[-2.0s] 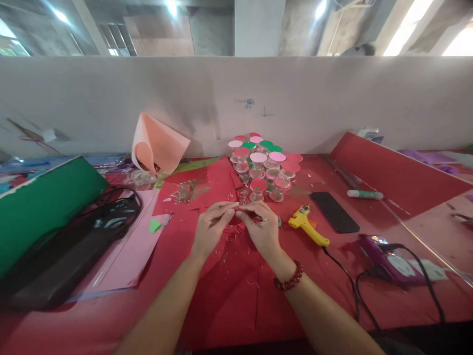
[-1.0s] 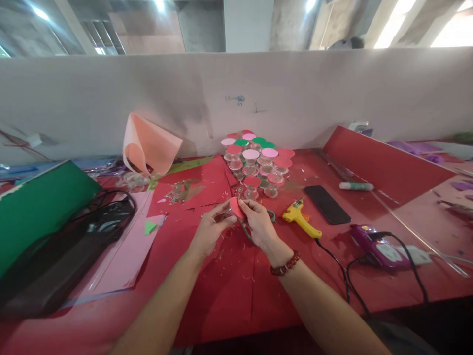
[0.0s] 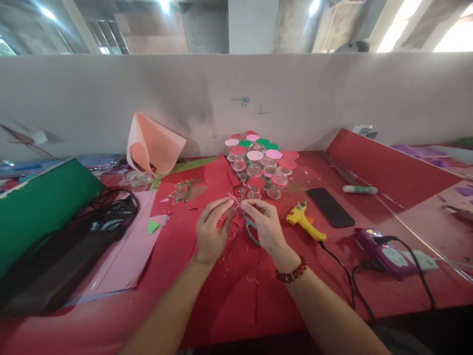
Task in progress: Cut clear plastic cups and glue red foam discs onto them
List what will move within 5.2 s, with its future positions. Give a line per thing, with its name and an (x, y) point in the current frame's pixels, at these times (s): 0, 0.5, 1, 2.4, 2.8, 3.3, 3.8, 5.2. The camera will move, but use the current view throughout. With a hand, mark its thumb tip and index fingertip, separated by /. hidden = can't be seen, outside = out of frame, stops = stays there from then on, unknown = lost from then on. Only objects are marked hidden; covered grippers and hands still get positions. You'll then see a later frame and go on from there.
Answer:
clear plastic cup with red foam disc: (234, 207) (234, 204) (230, 204) (232, 206) (234, 206) (232, 211) (231, 209) (226, 214)
right hand: (242, 205)/(241, 204) (242, 206)/(238, 210) (241, 211)/(237, 213) (239, 210)/(241, 215) (241, 209)/(244, 211) (235, 221)/(236, 215) (237, 211)/(239, 216) (235, 210)/(237, 218)

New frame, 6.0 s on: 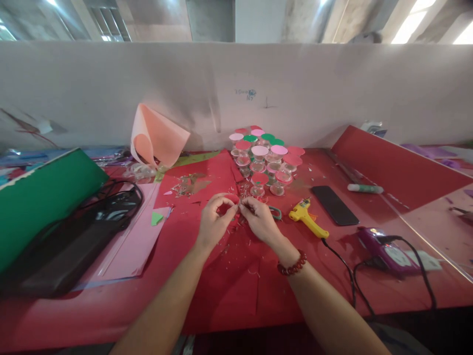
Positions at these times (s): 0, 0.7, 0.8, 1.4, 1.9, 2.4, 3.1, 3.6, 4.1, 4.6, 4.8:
clear plastic cup with red foam disc: (230, 202) (232, 203) (233, 203) (232, 202) (232, 204) (233, 204) (233, 203) (233, 205) (234, 206) (239, 211) (236, 208)
left hand: (236, 206)/(235, 210) (236, 209)/(237, 209) (236, 209)/(238, 209) (238, 207)/(239, 209) (236, 206)/(237, 208) (236, 205)/(236, 207) (238, 210)/(240, 211) (238, 209)/(239, 211) (239, 209)/(236, 210) (243, 215)/(238, 215) (241, 212)/(236, 213)
right hand: (240, 206)/(240, 213) (244, 209)/(241, 214) (244, 209)/(241, 214) (245, 210)/(243, 214) (249, 204)/(247, 207) (252, 200)/(251, 200) (245, 207)/(240, 208) (246, 207)/(243, 209) (247, 204)/(243, 206) (253, 200)/(250, 203) (256, 197)/(252, 200)

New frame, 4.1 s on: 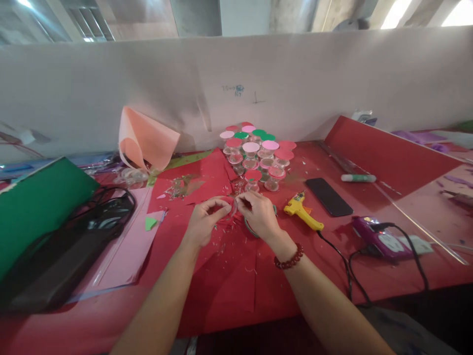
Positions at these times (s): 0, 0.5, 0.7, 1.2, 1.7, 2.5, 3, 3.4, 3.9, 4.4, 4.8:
clear plastic cup with red foam disc: (227, 206) (231, 211) (228, 208) (225, 205) (224, 205) (228, 207) (220, 206) (220, 204) (221, 202) (218, 199) (215, 197)
yellow hot glue gun: (301, 210) (301, 210) (301, 210) (301, 210) (301, 210) (301, 210) (301, 210) (301, 210) (301, 210) (301, 210) (291, 214)
left hand: (231, 208)/(229, 209) (235, 214)/(231, 215) (232, 211)/(229, 212) (231, 212)/(231, 213) (231, 210)/(229, 212) (232, 210)/(228, 212) (224, 203)/(221, 205) (224, 203)/(223, 205) (224, 202)/(223, 205) (219, 198)/(216, 199) (215, 197)/(213, 199)
right hand: (240, 203)/(236, 205) (246, 198)/(243, 202) (248, 195)/(245, 198) (237, 206)/(232, 208) (239, 204)/(234, 206) (239, 198)/(236, 204) (240, 199)/(239, 204) (227, 206)/(229, 217) (232, 208)/(232, 216) (286, 211)/(284, 202) (301, 222)/(298, 211)

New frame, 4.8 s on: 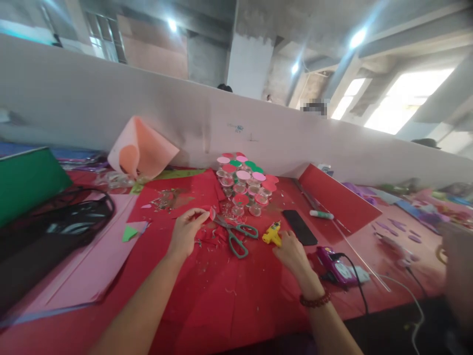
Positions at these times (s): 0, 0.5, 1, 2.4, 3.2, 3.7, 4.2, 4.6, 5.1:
clear plastic cup with red foam disc: (209, 214) (204, 215) (211, 219) (212, 223) (211, 223) stops
yellow hot glue gun: (274, 236) (238, 210) (252, 213) (246, 217) (244, 218) (241, 220) stops
left hand: (210, 214)/(206, 216) (210, 215)/(205, 218) (215, 219)/(212, 221) (214, 221)/(213, 222) (213, 219)/(212, 221) stops
right hand: (279, 248)/(276, 237) (240, 222)/(247, 231) (241, 224)/(242, 232) (239, 227)/(240, 231) (238, 229)/(244, 234) (237, 233)/(240, 236) (237, 235)/(235, 234) stops

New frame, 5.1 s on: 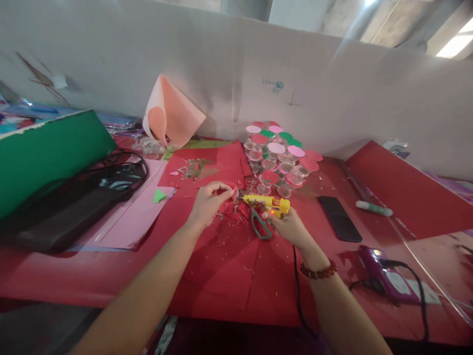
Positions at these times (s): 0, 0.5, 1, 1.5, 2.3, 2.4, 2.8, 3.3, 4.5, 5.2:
clear plastic cup with red foam disc: (231, 193) (232, 193) (231, 193) (232, 195) (231, 193) (231, 193) (227, 187) (222, 184) (238, 196) (247, 204)
yellow hot glue gun: (271, 204) (272, 203) (271, 205) (273, 203) (273, 203) (273, 203) (287, 208) (314, 225) (324, 230) (324, 230)
left hand: (233, 192)/(232, 194) (234, 192)/(233, 194) (233, 191)/(232, 195) (234, 193)/(233, 195) (231, 192)/(232, 189) (231, 191)/(232, 188) (228, 186)/(225, 180) (220, 184)/(217, 181) (242, 200)/(239, 190) (252, 212)/(250, 196)
right hand: (260, 213)/(257, 211) (262, 212)/(260, 211) (260, 215)/(257, 211) (262, 210)/(259, 208) (261, 211)/(261, 214) (261, 212)/(260, 212) (276, 215)/(282, 214) (310, 232)/(314, 231) (249, 202)/(262, 184) (254, 201)/(253, 201)

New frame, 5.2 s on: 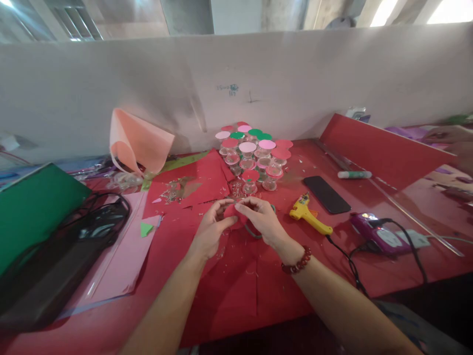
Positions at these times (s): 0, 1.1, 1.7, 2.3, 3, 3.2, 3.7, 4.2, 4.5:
clear plastic cup with red foam disc: (231, 212) (229, 210) (222, 204) (229, 206) stops
left hand: (238, 218)/(234, 203) (231, 212)/(226, 197) (226, 209)/(216, 191) (233, 217)/(219, 182) (234, 217)/(233, 200) (236, 218)/(233, 201) (235, 217)/(232, 199) (234, 216)/(231, 198) (233, 213)/(231, 196)
right hand: (236, 206)/(237, 207) (239, 203)/(240, 207) (246, 196)/(244, 211) (237, 207)/(239, 213) stops

